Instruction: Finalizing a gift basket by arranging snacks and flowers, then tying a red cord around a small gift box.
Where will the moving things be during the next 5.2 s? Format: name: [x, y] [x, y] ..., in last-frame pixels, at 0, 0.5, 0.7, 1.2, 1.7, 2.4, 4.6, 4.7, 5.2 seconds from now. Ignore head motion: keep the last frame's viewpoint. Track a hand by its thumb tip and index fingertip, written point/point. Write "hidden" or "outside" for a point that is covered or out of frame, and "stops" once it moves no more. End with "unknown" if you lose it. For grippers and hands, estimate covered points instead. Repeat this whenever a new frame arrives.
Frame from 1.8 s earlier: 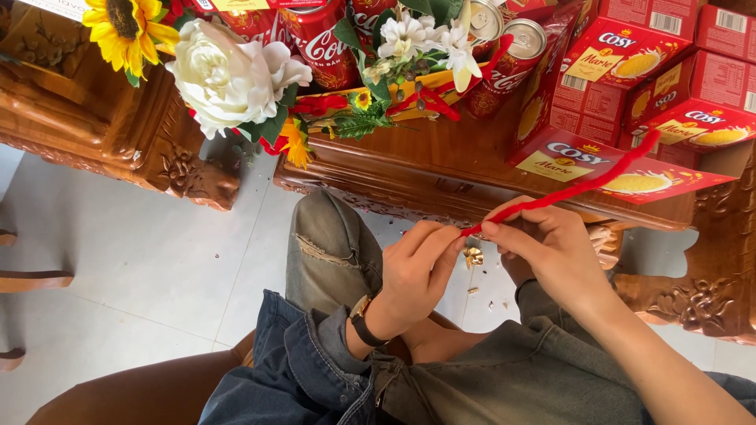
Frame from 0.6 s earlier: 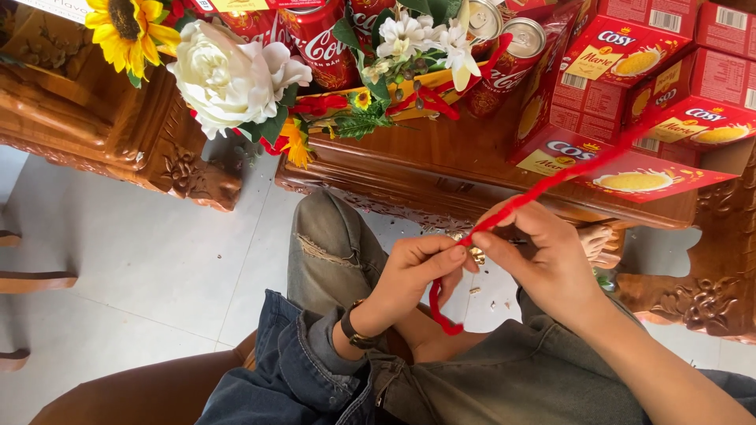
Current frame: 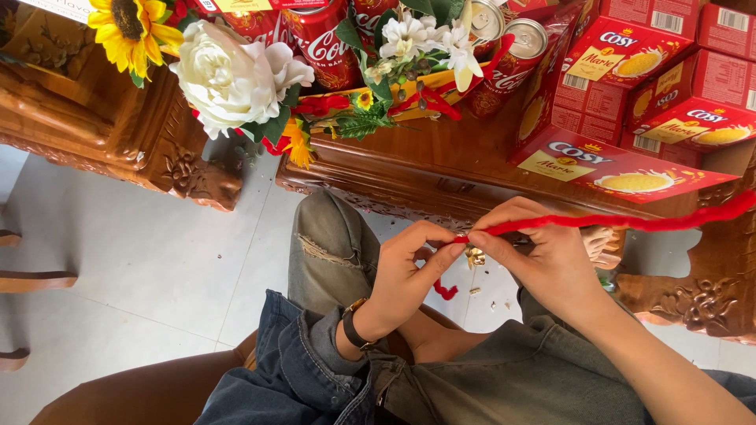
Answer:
red pipe cleaner cord: [567, 221] [565, 213] [570, 227] [568, 272] [576, 273] [584, 216] [467, 259] [459, 257] [432, 227]
left hand: [458, 246]/[458, 244] [455, 250]/[463, 253] [455, 251]/[458, 253] [451, 272]/[447, 280] [460, 273]/[460, 278] [454, 261]/[463, 276] [440, 292]/[435, 168] [467, 255]/[471, 179] [450, 224]/[450, 244]
right hand: [472, 236]/[472, 234] [476, 239]/[473, 236] [469, 244]/[468, 242] [474, 263]/[468, 263] [474, 268]/[467, 268] [500, 223]/[499, 225] [448, 284]/[454, 292] [447, 289]/[454, 289] [482, 252]/[487, 217]

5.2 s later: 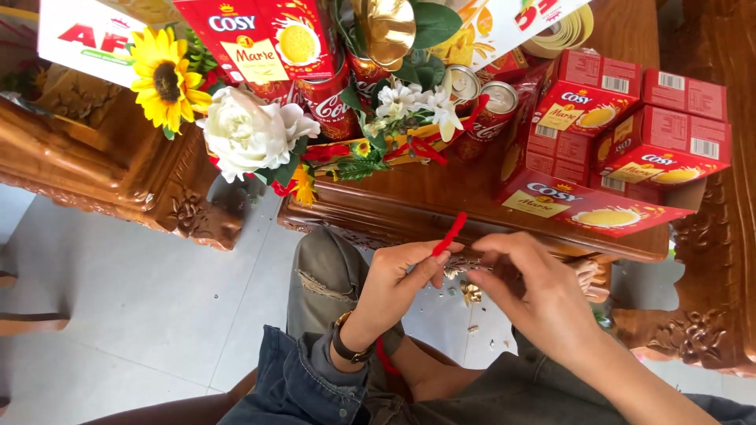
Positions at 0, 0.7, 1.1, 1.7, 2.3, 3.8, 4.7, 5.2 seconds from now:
red pipe cleaner cord: [428, 260] [475, 264] [388, 268] [434, 336] [433, 271] [463, 280] [462, 274] [470, 273]
left hand: [443, 256]/[444, 275] [466, 266]/[475, 263] [462, 259]/[472, 261] [467, 274]/[468, 273] [462, 263]/[464, 262] [462, 279]/[462, 281] [463, 270]/[465, 275] [462, 272]/[467, 275]
right hand: [472, 282]/[476, 250] [487, 256]/[482, 255] [485, 257]/[484, 264] [482, 261]/[476, 260] [494, 254]/[489, 255] [481, 277]/[468, 283] [481, 273]/[475, 276] [489, 268]/[482, 265]

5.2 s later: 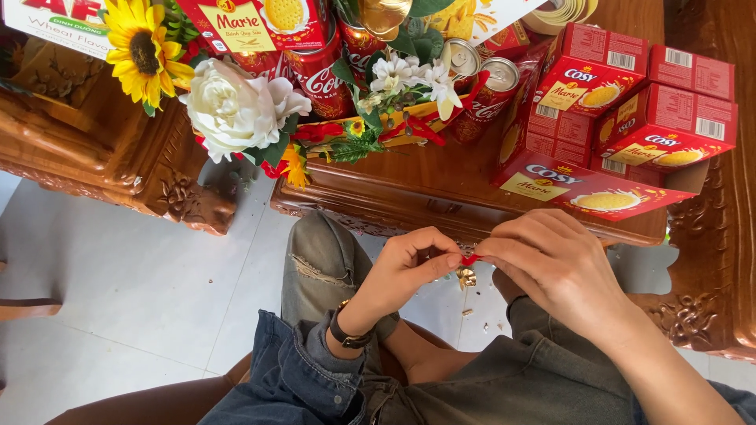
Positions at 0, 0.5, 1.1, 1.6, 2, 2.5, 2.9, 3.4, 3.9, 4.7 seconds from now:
red pipe cleaner cord: [468, 260] [465, 255] [458, 241] [461, 242] [465, 243] [458, 240] [461, 237] [460, 231] [467, 269] [490, 266]
left hand: [459, 258]/[464, 261] [462, 257]/[464, 261] [453, 242]/[457, 251] [453, 240]/[457, 248] [456, 243]/[462, 242] [446, 237]/[452, 235] [453, 238]/[459, 232] [451, 234]/[454, 229] [455, 240]/[456, 232] [464, 247]/[452, 237]
right hand: [487, 254]/[480, 252] [483, 249]/[479, 249] [477, 239]/[473, 240] [468, 253]/[469, 239] [472, 245]/[468, 237] [474, 245]/[468, 233] [476, 241]/[470, 238] [475, 241]/[471, 239] [476, 239]/[473, 229] [479, 234]/[481, 232]

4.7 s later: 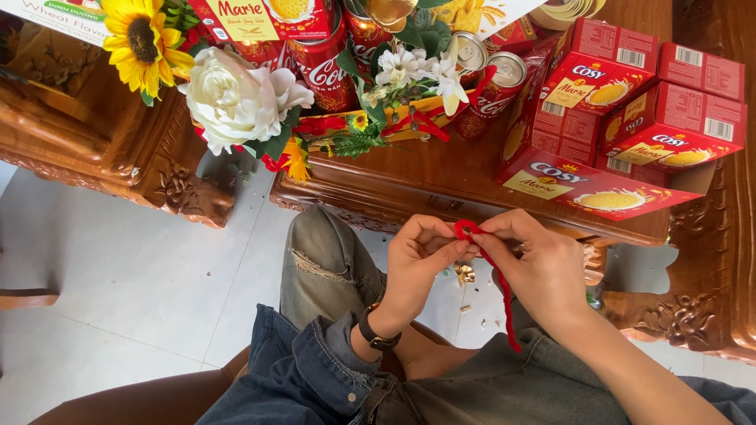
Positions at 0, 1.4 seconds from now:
red pipe cleaner cord: [493, 264] [475, 225]
right hand: [482, 232]/[485, 229] [473, 234]/[469, 234]

